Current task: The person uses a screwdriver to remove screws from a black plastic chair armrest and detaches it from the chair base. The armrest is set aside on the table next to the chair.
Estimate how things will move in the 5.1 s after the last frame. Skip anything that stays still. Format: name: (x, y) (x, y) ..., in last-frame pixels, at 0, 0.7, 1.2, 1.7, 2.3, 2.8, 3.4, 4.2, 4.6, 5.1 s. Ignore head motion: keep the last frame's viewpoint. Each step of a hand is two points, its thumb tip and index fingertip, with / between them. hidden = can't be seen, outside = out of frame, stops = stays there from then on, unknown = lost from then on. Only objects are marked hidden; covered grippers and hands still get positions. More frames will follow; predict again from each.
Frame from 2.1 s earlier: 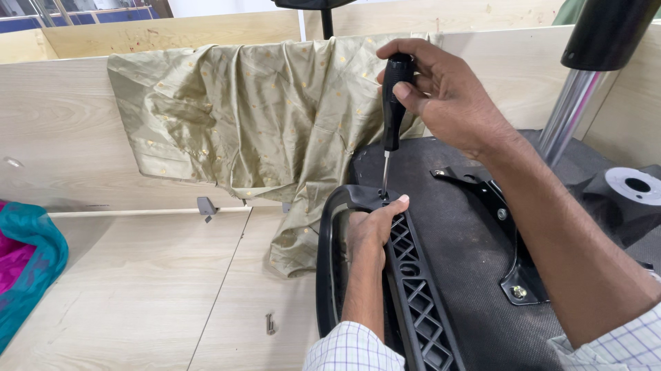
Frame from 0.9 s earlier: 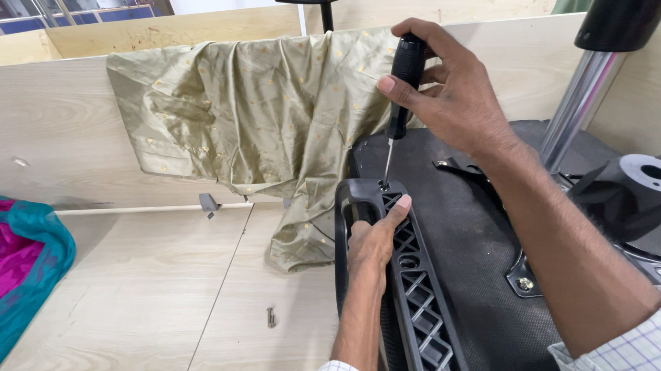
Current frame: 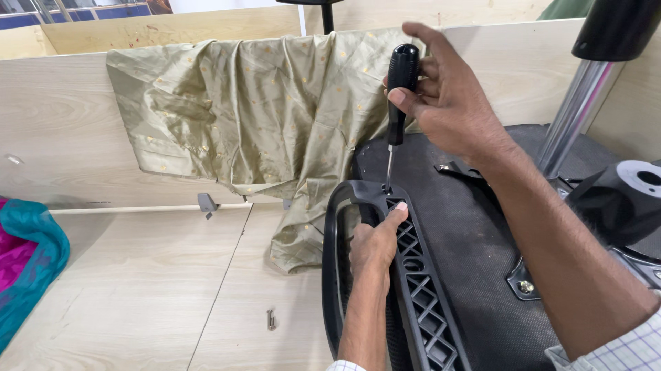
left hand: (404, 209)/(378, 229) (401, 210)/(386, 231) (403, 202)/(385, 229) (410, 208)/(396, 235) (410, 206)/(394, 235) stops
right hand: (392, 91)/(405, 27) (400, 90)/(399, 41) (383, 81)/(394, 31) (378, 82)/(398, 42) (382, 80)/(399, 47) (394, 66)/(409, 41) (404, 74)/(404, 46) (388, 72)/(392, 41) (386, 82)/(411, 20) (375, 89)/(393, 42)

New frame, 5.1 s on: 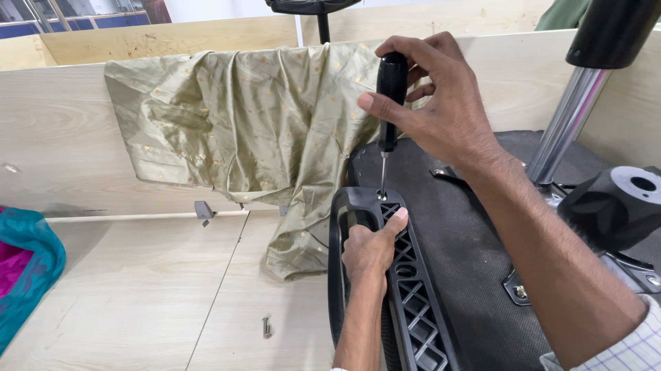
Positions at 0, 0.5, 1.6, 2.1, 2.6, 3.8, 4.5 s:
black-handled screwdriver: (389, 113) (395, 112) (399, 110) (398, 111) (390, 113) (396, 106) (403, 107)
left hand: (405, 214)/(386, 240) (404, 214)/(390, 240) (401, 213)/(390, 237) (401, 212)/(389, 237) (400, 213)/(389, 236) (422, 214)/(389, 241) (405, 214)/(385, 235)
right hand: (368, 102)/(384, 58) (397, 92)/(387, 53) (387, 91)/(401, 50) (378, 86)/(397, 54) (385, 83)/(391, 59) (375, 93)/(390, 45) (386, 88)/(403, 47)

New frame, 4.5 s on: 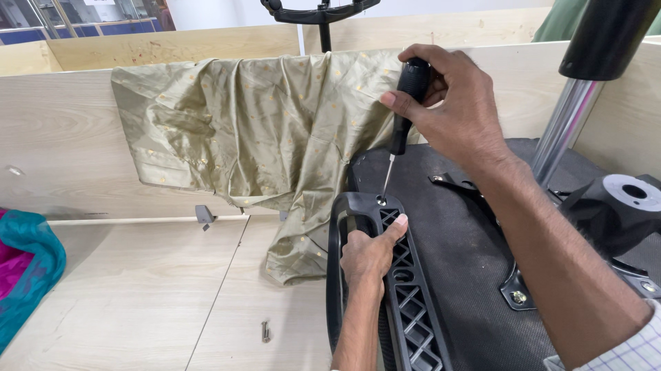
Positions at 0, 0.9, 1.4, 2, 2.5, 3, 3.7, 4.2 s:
black-handled screwdriver: (404, 117) (391, 122) (396, 123) (397, 123) (396, 121) (392, 124) (399, 121) (400, 123)
right hand: (387, 100)/(404, 61) (385, 108)/(387, 60) (394, 106)/(392, 69) (383, 109)/(405, 53) (392, 110)/(394, 73) (401, 105)/(388, 70) (399, 104)/(404, 60) (382, 97)/(395, 75)

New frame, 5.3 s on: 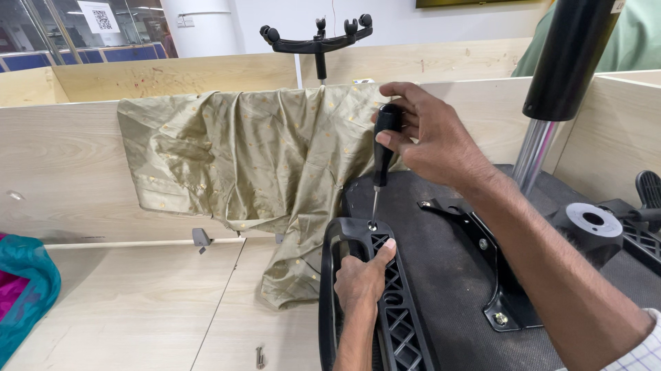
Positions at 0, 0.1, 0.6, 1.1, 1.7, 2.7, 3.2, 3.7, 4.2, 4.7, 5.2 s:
left hand: (391, 245)/(382, 273) (392, 245)/(381, 272) (392, 244)/(377, 269) (393, 244)/(378, 270) (394, 247)/(385, 279) (397, 245)/(367, 266) (395, 232)/(372, 265) (396, 241)/(378, 272) (400, 234)/(377, 267) stops
right hand: (380, 136)/(381, 92) (375, 137)/(364, 104) (370, 128)/(384, 103) (365, 129)/(380, 105) (368, 143)/(374, 112) (367, 151)/(375, 110) (373, 149)/(384, 117) (369, 147)/(380, 114) (366, 143)/(375, 111) (379, 135)/(383, 99) (372, 132)/(389, 115)

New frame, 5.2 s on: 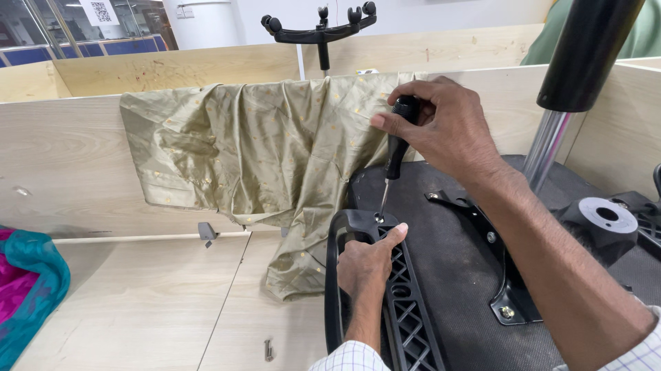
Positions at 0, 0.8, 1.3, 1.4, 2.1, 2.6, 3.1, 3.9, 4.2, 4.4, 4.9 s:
left hand: (404, 227)/(385, 263) (402, 227)/(382, 262) (393, 228)/(378, 259) (391, 227)/(378, 261) (403, 234)/(378, 255) (397, 233)/(386, 260) stops
right hand: (376, 127)/(393, 109) (380, 129)/(390, 98) (383, 123)/(383, 101) (379, 132)/(381, 102) (379, 127)/(382, 95) (384, 127)/(387, 95) (392, 127)/(396, 95) (387, 121)/(397, 92) (371, 122)/(386, 99) (371, 127)/(386, 97) (391, 127)/(390, 99)

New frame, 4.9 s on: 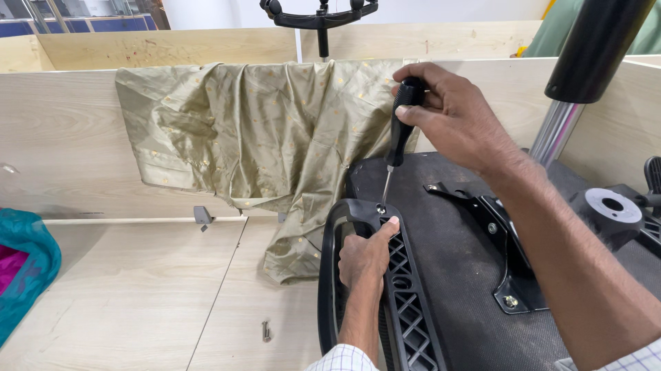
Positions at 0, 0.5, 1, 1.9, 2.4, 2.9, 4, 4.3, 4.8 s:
black-handled screwdriver: (401, 132) (398, 135) (403, 133) (404, 132) (401, 141) (402, 143) (402, 150) (399, 150) (402, 145)
left hand: (395, 222)/(381, 247) (396, 223)/(381, 245) (396, 221)/(380, 246) (395, 221)/(378, 244) (395, 223)/(382, 251) (395, 228)/(367, 247) (406, 225)/(373, 245) (404, 225)/(383, 251) (403, 224)/(380, 251)
right hand: (401, 111)/(400, 82) (404, 110)/(397, 76) (395, 110)/(406, 86) (403, 106)/(396, 84) (388, 117)/(396, 97) (392, 112)/(402, 112) (399, 86)/(394, 116) (392, 88)/(389, 114) (393, 81)/(394, 108)

